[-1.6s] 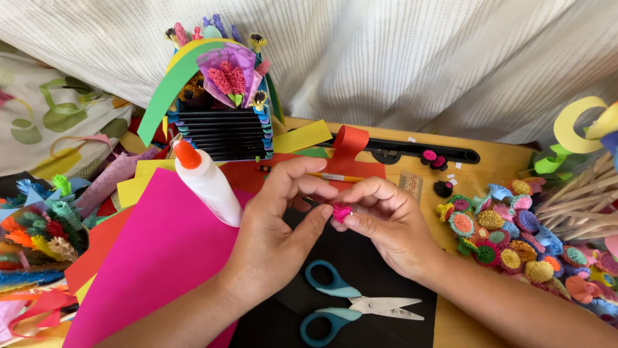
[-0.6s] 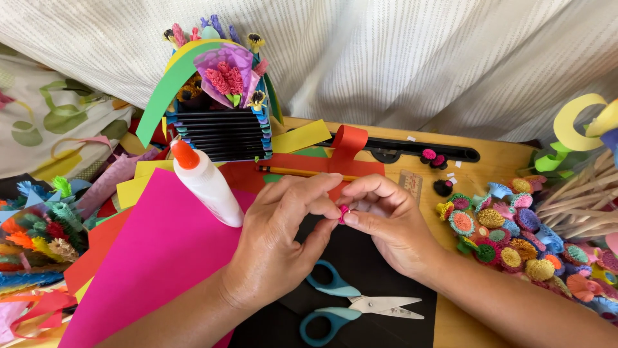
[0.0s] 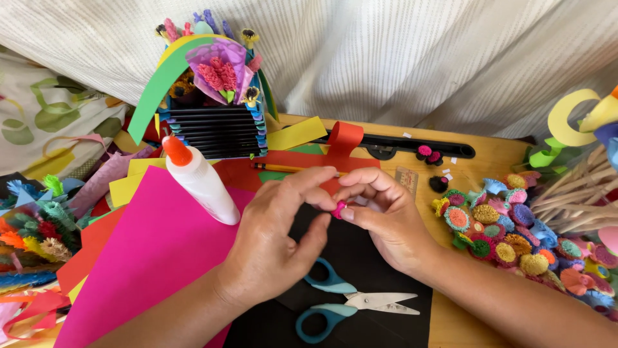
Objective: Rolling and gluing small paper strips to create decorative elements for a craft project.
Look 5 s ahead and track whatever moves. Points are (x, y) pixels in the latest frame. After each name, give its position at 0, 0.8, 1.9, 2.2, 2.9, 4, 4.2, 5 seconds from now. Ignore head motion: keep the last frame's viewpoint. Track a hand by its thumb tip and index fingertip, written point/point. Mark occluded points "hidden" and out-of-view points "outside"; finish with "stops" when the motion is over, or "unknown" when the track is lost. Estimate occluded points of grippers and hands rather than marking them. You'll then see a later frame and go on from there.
small magenta rolled paper flower: (339, 209) (335, 206) (335, 210) (333, 209) (330, 206) (326, 212) (330, 215) (333, 211)
left hand: (324, 216)/(328, 172) (325, 211)/(322, 172) (325, 212)/(328, 176) (325, 212)/(324, 170) (323, 208)/(305, 157) (328, 212)/(302, 155) (334, 216)/(307, 158) (331, 212)/(306, 159)
right hand: (341, 214)/(345, 185) (337, 215)/(344, 176) (332, 221)/(339, 170) (334, 220)/(342, 161) (338, 219)/(332, 195) (327, 245)/(328, 206) (327, 239)/(332, 209) (351, 229)/(338, 204)

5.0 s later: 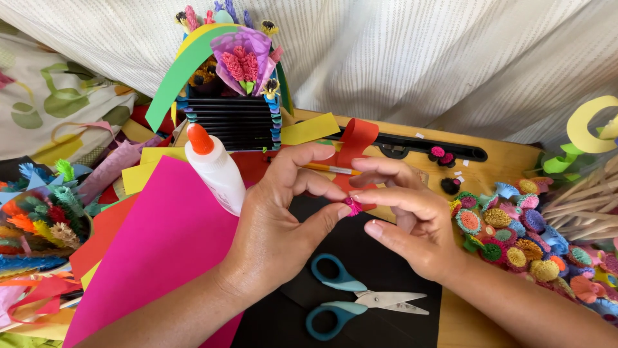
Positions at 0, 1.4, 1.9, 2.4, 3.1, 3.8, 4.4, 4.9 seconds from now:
small magenta rolled paper flower: (352, 206) (361, 225) (361, 219) (358, 216) (349, 208) (353, 206) (361, 202) (357, 210)
left hand: (350, 207)/(328, 152) (359, 226)/(347, 157) (360, 221)/(349, 159) (356, 216)/(339, 152) (345, 205)/(324, 149) (348, 209)/(354, 181) (350, 210)/(355, 182) (343, 208)/(356, 183)
right hand: (369, 225)/(358, 199) (379, 211)/(382, 173) (368, 227)/(384, 177) (367, 221)/(389, 176) (358, 230)/(380, 176) (368, 212)/(376, 151) (365, 213)/(375, 149) (360, 222)/(374, 154)

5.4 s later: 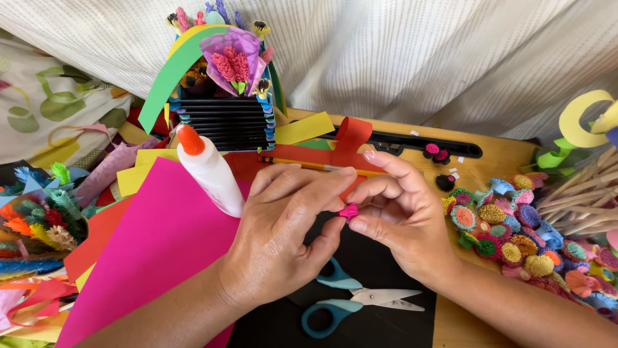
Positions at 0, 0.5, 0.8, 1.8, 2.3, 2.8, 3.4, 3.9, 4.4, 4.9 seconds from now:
small magenta rolled paper flower: (349, 211) (348, 212) (351, 213) (347, 217) (345, 219) (341, 215) (341, 222) (423, 173) (424, 159) hidden
left hand: (339, 210)/(347, 179) (340, 208)/(354, 178) (341, 213)/(345, 168) (346, 208)/(364, 188) (345, 225)/(400, 228) (319, 218)/(346, 189) (220, 174)/(181, 111) (279, 205)/(282, 204) (325, 229)/(340, 223) (318, 217)/(338, 202)
right hand: (355, 224)/(369, 155) (356, 230)/(363, 156) (365, 214)/(363, 156) (354, 216)/(355, 162) (351, 214)/(342, 174) (347, 220)/(345, 168) (346, 226)/(344, 170) (427, 181)/(401, 128) (428, 161)/(395, 129) (411, 175)/(412, 154)

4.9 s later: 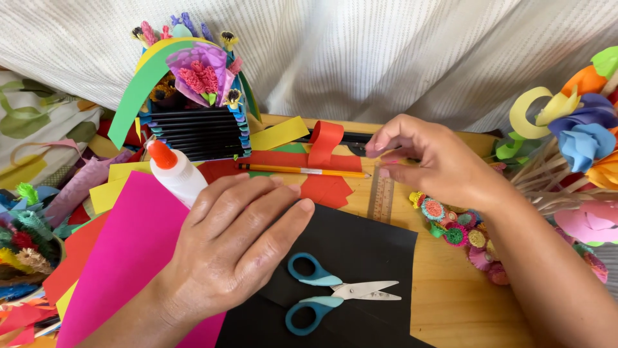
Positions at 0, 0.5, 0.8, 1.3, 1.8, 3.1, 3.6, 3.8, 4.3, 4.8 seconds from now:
white glue bottle with orange cap: (182, 181) (182, 181) (182, 181) (182, 181) (188, 185) (224, 202) stops
left hand: (290, 220)/(307, 205) (290, 228)/(302, 188) (285, 229)/(295, 215) outside outside/(61, 100) (64, 216)/(221, 171) (77, 218)/(221, 177) (80, 219)/(218, 177) (89, 231)/(220, 173) (99, 240)/(225, 171)
right hand: (381, 172)/(380, 153) (370, 195)/(369, 177) (383, 215)/(370, 176) (249, 269)/(245, 146) (188, 215)/(185, 126) (205, 243)/(195, 154) (206, 244)/(195, 146) (207, 243)/(195, 144) (208, 242)/(198, 147) (208, 240)/(204, 169)

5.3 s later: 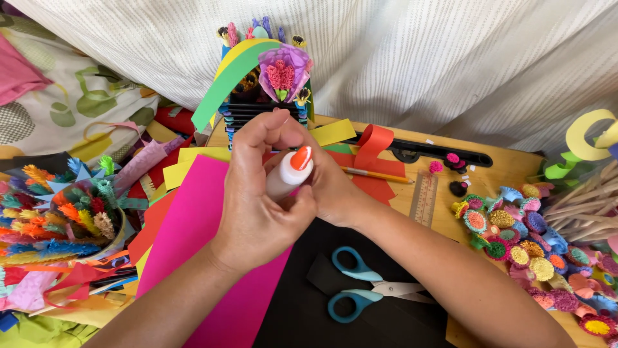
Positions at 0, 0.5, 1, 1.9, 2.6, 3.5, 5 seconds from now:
white glue bottle with orange cap: (289, 174) (289, 175) (292, 174) (292, 173) (290, 171) (275, 169) (275, 169)
left hand: (298, 187)/(282, 116) (306, 179)/(279, 121) (305, 181)/(295, 142) (305, 181)/(296, 137) (303, 180)/(290, 134) (285, 152)/(241, 96) (430, 172)/(445, 170)
right hand: (271, 188)/(266, 139) (333, 170)/(307, 108) (330, 173)/(308, 135) (335, 160)/(301, 145) (343, 135)/(302, 145) (370, 121)/(397, 126) outside

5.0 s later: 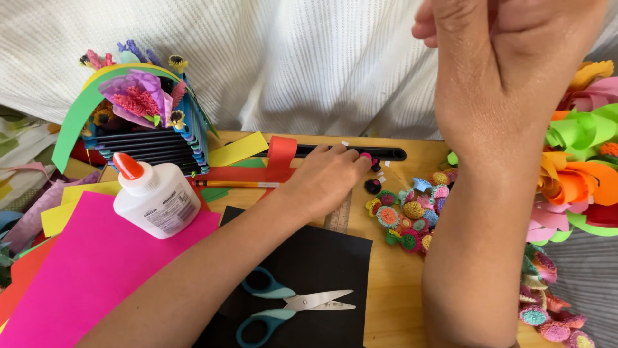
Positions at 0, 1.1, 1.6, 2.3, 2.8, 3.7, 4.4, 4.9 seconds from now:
small magenta rolled paper flower: hidden (302, 214) (298, 220) (291, 228) (295, 234) (288, 238) (290, 240) (293, 235)
left hand: (344, 173)/(358, 169) (300, 221)/(301, 213) (276, 230)/(269, 185) (295, 240)/(286, 220) (298, 244)/(296, 231) (286, 249)/(276, 203) (290, 251)/(280, 203) (286, 250)/(283, 206)
right hand: outside/(430, 27) (288, 120)/(273, 95) (209, 195)/(196, 174) (307, 229)/(302, 215) (304, 235)/(304, 220) (298, 240)/(294, 228) (298, 240)/(296, 232) (301, 235)/(300, 229)

